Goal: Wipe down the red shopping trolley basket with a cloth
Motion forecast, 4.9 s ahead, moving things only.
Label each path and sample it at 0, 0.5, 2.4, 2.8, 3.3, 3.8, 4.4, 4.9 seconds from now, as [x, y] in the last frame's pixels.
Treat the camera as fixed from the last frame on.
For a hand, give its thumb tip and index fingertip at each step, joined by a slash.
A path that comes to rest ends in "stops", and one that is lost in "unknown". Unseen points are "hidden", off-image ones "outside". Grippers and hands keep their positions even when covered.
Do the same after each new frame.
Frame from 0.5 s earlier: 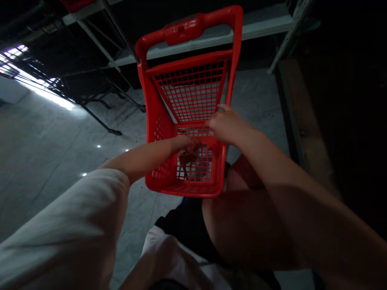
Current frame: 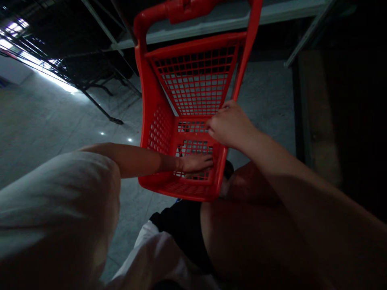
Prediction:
red shopping trolley: [193, 113] [193, 111] [193, 123] [194, 121] [194, 119] [195, 119] [199, 112] [199, 108]
beige cloth: hidden [212, 157] [220, 100] [231, 61] [218, 71] [202, 107] [189, 106] [186, 126]
right hand: [206, 126]/[208, 129] [211, 127]/[214, 132] [212, 130]/[214, 136] [212, 129]/[214, 136] [212, 128]/[213, 136] [211, 126]/[213, 134] [211, 124]/[212, 132] [215, 122]/[215, 130]

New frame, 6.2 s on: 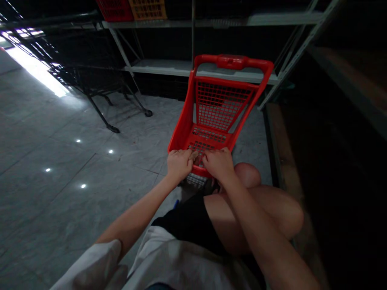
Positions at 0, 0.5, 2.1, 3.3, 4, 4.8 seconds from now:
red shopping trolley: [210, 125] [214, 116] [211, 110] [182, 116] [186, 115] [188, 116]
beige cloth: [194, 156] [207, 142] hidden [227, 128] [243, 127] [238, 133]
left hand: [189, 157]/[190, 159] [207, 146]/[206, 141] [200, 125]/[197, 120] [187, 124]/[175, 124] [195, 124]/[184, 124] [196, 128]/[184, 126]
right hand: [205, 155]/[205, 158] [206, 144]/[209, 140] unknown

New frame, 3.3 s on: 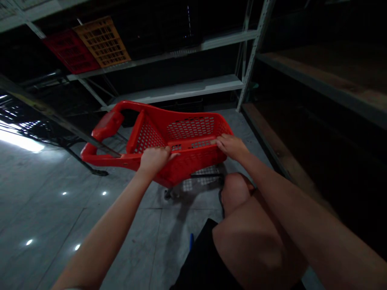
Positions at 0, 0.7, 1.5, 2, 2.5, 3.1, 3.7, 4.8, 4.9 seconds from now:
red shopping trolley: [169, 145] [173, 143] [176, 144] [177, 142] [173, 143] [181, 143] [171, 141] [161, 139] [160, 138]
beige cloth: [218, 143] [232, 137] [230, 145] [214, 146] [215, 146] [198, 153] [227, 146] [204, 163] [201, 160]
left hand: [176, 153]/[164, 154] [185, 150]/[173, 152] [187, 154]/[174, 154] [185, 147]/[172, 148] [184, 147]/[171, 149] [193, 150]/[182, 151] [179, 151]/[168, 151] [176, 162]/[168, 161] [174, 160]/[166, 159]
right hand: [216, 141]/[215, 143] [230, 138]/[229, 138] [239, 148]/[232, 145] [200, 157]/[194, 157] [208, 163]/[205, 159] [198, 151]/[200, 149] [235, 147]/[231, 146] [204, 157]/[203, 158] [202, 155]/[200, 155]

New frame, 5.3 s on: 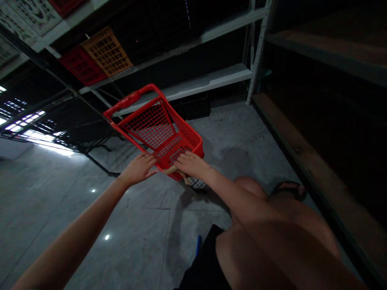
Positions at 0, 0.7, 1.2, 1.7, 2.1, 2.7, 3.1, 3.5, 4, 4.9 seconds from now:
red shopping trolley: [162, 139] [176, 134] [189, 129] [200, 121] [202, 121] [199, 129] [201, 129] [204, 132] [213, 134] [215, 135]
beige cloth: [177, 172] [195, 159] [189, 177] [200, 159] [200, 159] [207, 141] [188, 158] [227, 136] [196, 157] [205, 163]
left hand: [161, 168]/[161, 163] [178, 157]/[175, 166] [174, 156]/[175, 167] [184, 146]/[180, 153] [191, 149]/[190, 158] [174, 157]/[174, 166] [179, 149]/[184, 165] [185, 158]/[189, 163] [191, 165]/[184, 169] [194, 165]/[190, 164]
right hand: [179, 166]/[178, 166] [203, 156]/[200, 156] [186, 168]/[186, 167] [206, 157]/[204, 157] [206, 155]/[200, 153] [221, 129]/[215, 128] [188, 159]/[187, 153] [235, 128]/[231, 128] [201, 156]/[200, 155] [205, 160]/[196, 157]

